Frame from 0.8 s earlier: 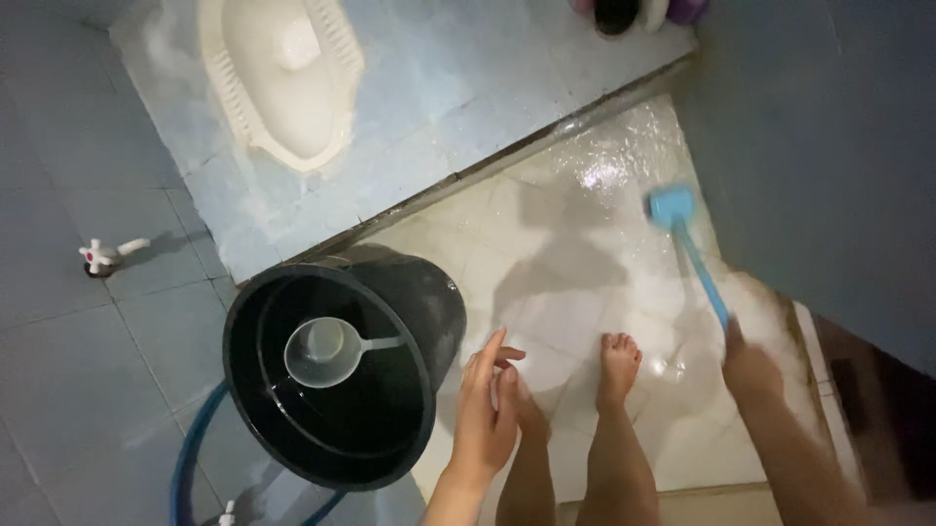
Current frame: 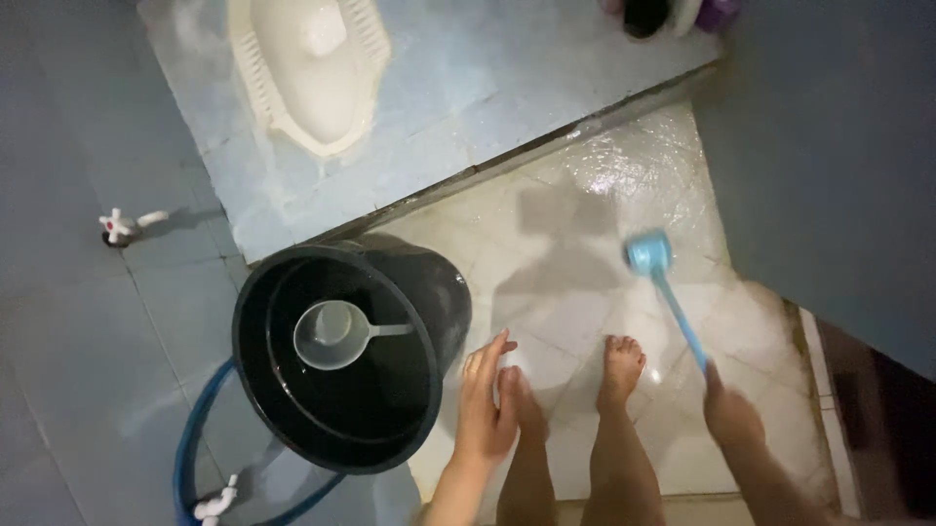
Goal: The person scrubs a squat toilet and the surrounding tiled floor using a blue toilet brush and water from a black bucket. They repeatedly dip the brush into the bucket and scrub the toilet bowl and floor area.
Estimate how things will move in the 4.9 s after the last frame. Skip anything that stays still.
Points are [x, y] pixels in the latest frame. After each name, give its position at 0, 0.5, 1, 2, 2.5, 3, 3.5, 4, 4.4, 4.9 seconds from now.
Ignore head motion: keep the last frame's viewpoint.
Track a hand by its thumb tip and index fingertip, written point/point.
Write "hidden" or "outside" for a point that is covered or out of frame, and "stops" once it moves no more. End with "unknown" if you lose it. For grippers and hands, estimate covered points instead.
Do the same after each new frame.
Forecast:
blue long-handled toilet brush: [667, 292] [634, 195] [640, 336] [598, 280] [575, 320] [513, 240] [549, 318] [499, 281] [582, 309] [661, 291]
left hand: [507, 372]/[506, 334] [548, 308]/[559, 278] [590, 286]/[599, 262] [448, 371]/[445, 339] [436, 383]/[439, 353] [432, 387]/[434, 359] [423, 396]/[424, 365] [424, 403]/[423, 370] [453, 392]/[457, 361] [513, 386]/[520, 355]
right hand: [704, 390]/[710, 356] [670, 264]/[677, 246] [685, 423]/[684, 395] [647, 369]/[644, 336] [620, 379]/[612, 347] [557, 295]/[559, 286] [613, 386]/[603, 363] [543, 324]/[553, 313] [656, 387]/[643, 357] [652, 352]/[653, 356]

